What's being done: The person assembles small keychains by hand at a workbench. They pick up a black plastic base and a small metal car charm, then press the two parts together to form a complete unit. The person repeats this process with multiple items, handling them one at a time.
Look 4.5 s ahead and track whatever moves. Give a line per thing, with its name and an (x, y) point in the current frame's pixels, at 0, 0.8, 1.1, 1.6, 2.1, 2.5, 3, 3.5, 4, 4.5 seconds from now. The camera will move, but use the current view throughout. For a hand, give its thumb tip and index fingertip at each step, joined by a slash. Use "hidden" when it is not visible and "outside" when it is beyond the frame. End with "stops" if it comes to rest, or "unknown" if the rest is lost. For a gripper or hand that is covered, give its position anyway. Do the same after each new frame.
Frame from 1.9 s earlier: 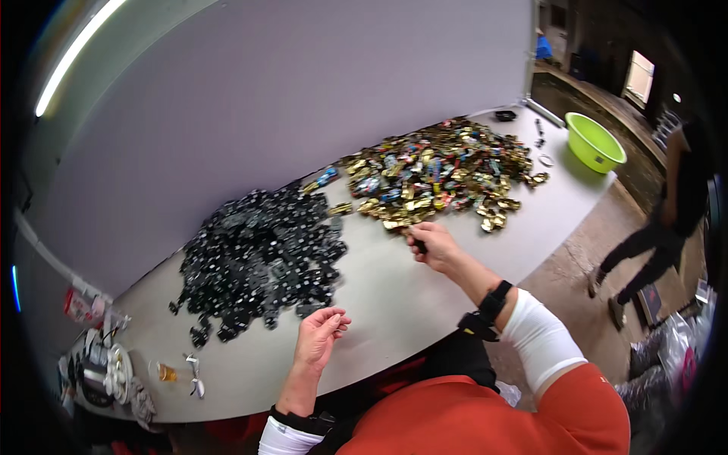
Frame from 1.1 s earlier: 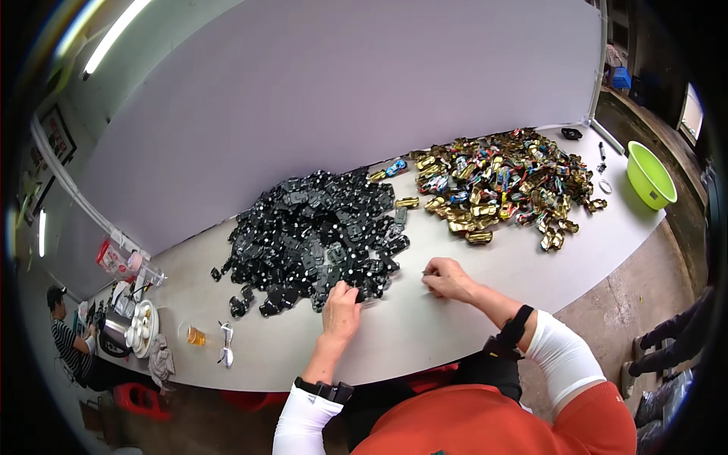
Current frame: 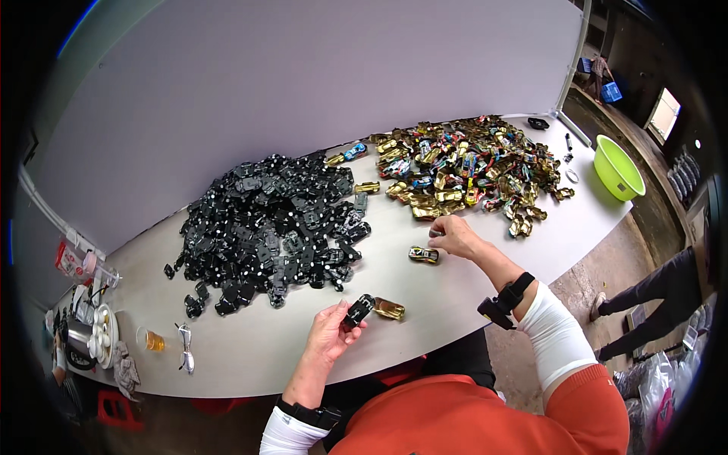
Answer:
small black-handled pry tool: (437, 233) (424, 267) (418, 282) hidden hidden hidden hidden (403, 295) (402, 303) hidden
black plastic car base: (359, 311) (345, 305) (348, 321) (347, 326) (349, 327) (347, 329) (323, 322) (333, 313) (349, 317) (352, 324)
red and blue metal car shell: (389, 308) (389, 308) (389, 308) (385, 306) (388, 311) (394, 300) (390, 300) (370, 306) (372, 311) (362, 324)
left hand: (343, 300)/(354, 307) (345, 313)/(339, 290) (339, 328)/(343, 305) (339, 330)/(343, 311) (341, 330)/(347, 312) (338, 329)/(351, 312) (312, 328)/(323, 299) (330, 326)/(331, 291) (348, 330)/(346, 295) (359, 343)/(351, 306)
right hand: (430, 244)/(435, 236) (359, 315)/(357, 299) (404, 294)/(407, 284) (389, 310)/(393, 303) (412, 283)/(424, 275) (409, 310)/(396, 313) (398, 301)/(394, 296) (371, 318)/(371, 298) (372, 325)/(374, 305) (367, 343)/(357, 313)

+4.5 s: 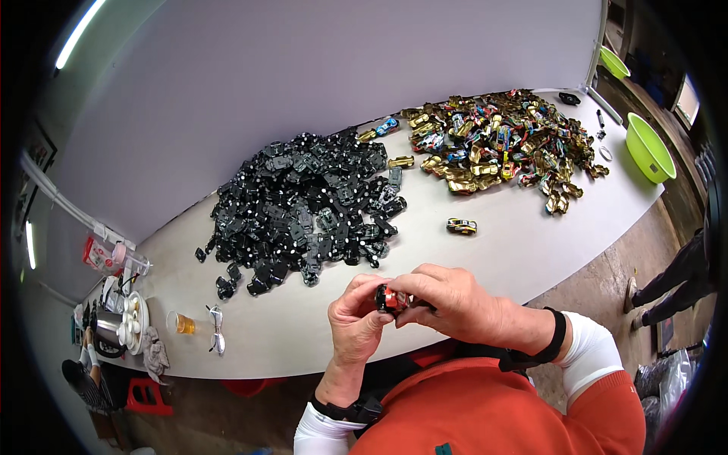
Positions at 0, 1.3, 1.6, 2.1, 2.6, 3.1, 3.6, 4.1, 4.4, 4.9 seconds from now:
small black-handled pry tool: hidden (425, 288) (428, 301) (422, 299) (420, 299) (428, 303) (426, 317) (424, 313) (423, 311) (447, 296)
black plastic car base: (387, 300) (383, 287) (384, 289) (391, 290) (388, 291) (385, 299) (398, 317) (398, 314) (401, 317) (409, 333)
red and blue metal car shell: (397, 300) (390, 285) (392, 287) (398, 287) (393, 289) (388, 290) (406, 312) (410, 318) (412, 322) (416, 328)
left hand: (393, 320)/(386, 282) (374, 280)/(379, 278) (376, 281)/(382, 277) (387, 283)/(386, 279) (388, 285)/(383, 284) (389, 298)/(393, 287) (405, 320)/(413, 311) (401, 314)/(409, 306) (405, 317)/(411, 307) (413, 336)/(421, 323)
right hand: (402, 321)/(393, 288) (422, 277)/(417, 291) (421, 291)/(411, 291) (416, 297)/(418, 296) (416, 300)/(414, 297) (424, 299)/(417, 298) (422, 318)/(419, 315) (423, 313)/(423, 313) (418, 312)/(423, 312) (447, 295)/(440, 303)

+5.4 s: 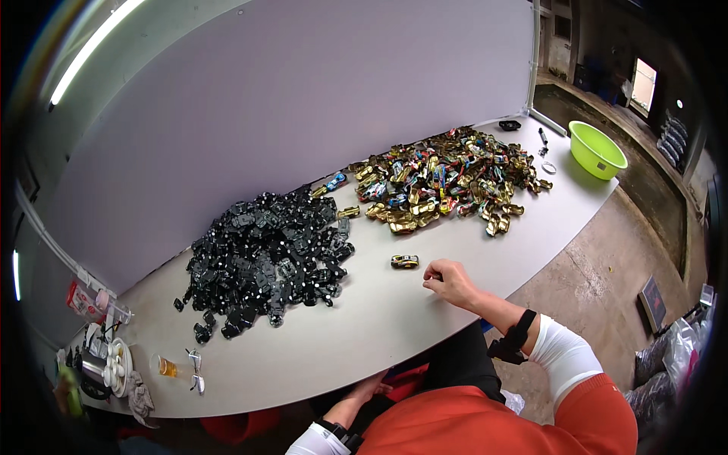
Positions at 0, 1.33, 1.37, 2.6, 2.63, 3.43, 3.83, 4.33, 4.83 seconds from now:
small black-handled pry tool: (436, 278) hidden hidden (367, 320) (366, 322) hidden hidden hidden (386, 310)
black and yellow metal car shell: (405, 262) (404, 278) (404, 278) (342, 332) (341, 335) (343, 357) (382, 312) (396, 310) (361, 318)
black plastic car base: hidden (296, 301) (296, 303) (341, 341) (339, 341) (337, 351) (335, 351) (343, 345) (327, 333)
left hand: (390, 368)/(388, 365) (298, 309)/(294, 299) (298, 309)/(294, 300) (333, 340)/(343, 328) (334, 341)/(345, 329) (324, 346)/(348, 331) (327, 353)/(334, 336) (333, 349)/(343, 334) (327, 342)/(326, 320)
right hand: (427, 283)/(430, 279) (407, 287)/(409, 272) (408, 287)/(410, 272) (355, 342)/(346, 324) (354, 343)/(346, 326) (359, 359)/(344, 345) (391, 324)/(383, 295) (409, 309)/(403, 293) (365, 325)/(366, 313)

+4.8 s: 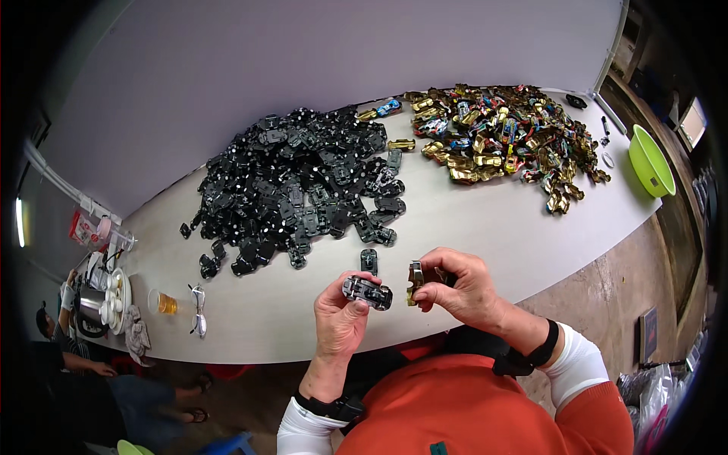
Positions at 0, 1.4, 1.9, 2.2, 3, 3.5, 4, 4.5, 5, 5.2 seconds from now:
small black-handled pry tool: (445, 276) (441, 292) (439, 295) (432, 299) (427, 280) (424, 269) (406, 304) (408, 295) (423, 309) (416, 312)
black and yellow metal car shell: (415, 282) (418, 297) (403, 298) (400, 306) (408, 324) (378, 291) (382, 295) hidden hidden hidden
black plastic car base: (367, 292) (408, 290) (399, 302) (394, 311) (408, 327) (373, 294) (374, 294) (379, 293) (389, 315) (388, 316)
left hand: (367, 305)/(367, 275) (414, 299)/(399, 273) (414, 305)/(394, 291) (411, 313)/(397, 302) (408, 335)/(401, 314) (369, 290)/(370, 287) (367, 287)/(370, 287) (377, 291)/(372, 287) (389, 310)/(390, 300) (398, 315)/(402, 308)
right hand: (416, 291)/(419, 276) (414, 303)/(415, 282) (414, 307)/(406, 291) (409, 313)/(403, 300) (413, 327)/(411, 314) (417, 278)/(412, 277) (409, 304)/(399, 301) (408, 297)/(406, 299) (418, 302)/(409, 298) (416, 307)/(405, 303)

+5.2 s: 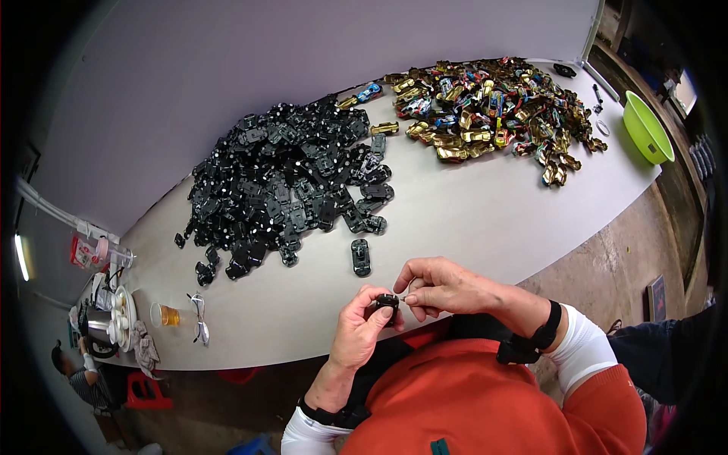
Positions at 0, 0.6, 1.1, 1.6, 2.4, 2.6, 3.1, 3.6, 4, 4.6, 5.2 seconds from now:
black plastic car base: (361, 257) (361, 257) (361, 257) (361, 257) (361, 257) (363, 256) (364, 267) (359, 257) (359, 266) (419, 236) (412, 217)
green and white metal car shell: hidden hidden hidden hidden hidden hidden hidden hidden (438, 159) (423, 201) (425, 184)
left hand: (392, 306)/(395, 299) (396, 306)/(400, 302) (395, 305)/(400, 300) (398, 301)/(404, 299) (409, 347)/(407, 333) (351, 293)/(350, 280) (358, 269)/(357, 256) (352, 252)/(355, 246) (351, 262)/(355, 255) (433, 249)/(426, 226) (428, 229)/(421, 205)
right hand: (409, 297)/(398, 294) (409, 300)/(409, 300) (409, 301)/(410, 301) (418, 294)/(416, 300) (394, 259)/(408, 252) (362, 271)/(382, 256) (370, 275)/(371, 266) (404, 221)/(404, 212) (447, 161)/(447, 161) (429, 195)/(430, 201) (433, 185)/(433, 189)

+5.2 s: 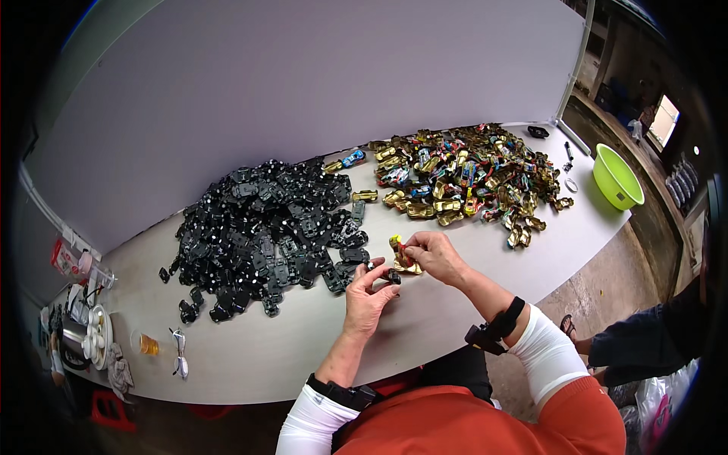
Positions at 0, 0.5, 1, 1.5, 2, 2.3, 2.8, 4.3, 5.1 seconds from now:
small black-handled pry tool: hidden hidden hidden hidden (389, 316) (392, 331) (391, 335) hidden (369, 329)
black plastic car base: (387, 280) (392, 301) (344, 334) (333, 349) (332, 341) (332, 344) (347, 343) (349, 338) (343, 329)
green and white metal car shell: (399, 249) (388, 280) (391, 303) (387, 308) (364, 320) (364, 335) (360, 335) (351, 330) hidden
left hand: (400, 291)/(395, 268) (392, 314)/(396, 293) (333, 334)/(340, 318) (321, 349)/(335, 331) (325, 347)/(327, 324) (327, 352)/(326, 327) (351, 355)/(341, 330) (345, 334)/(344, 327) (335, 327)/(328, 329)
right hand: (406, 251)/(407, 254) (392, 280)/(391, 278) (400, 296)/(388, 282) (399, 305)/(385, 303) (370, 331)/(367, 313) (366, 347)/(365, 328) (366, 349)/(365, 326) (371, 335)/(364, 322) (367, 331)/(360, 330)

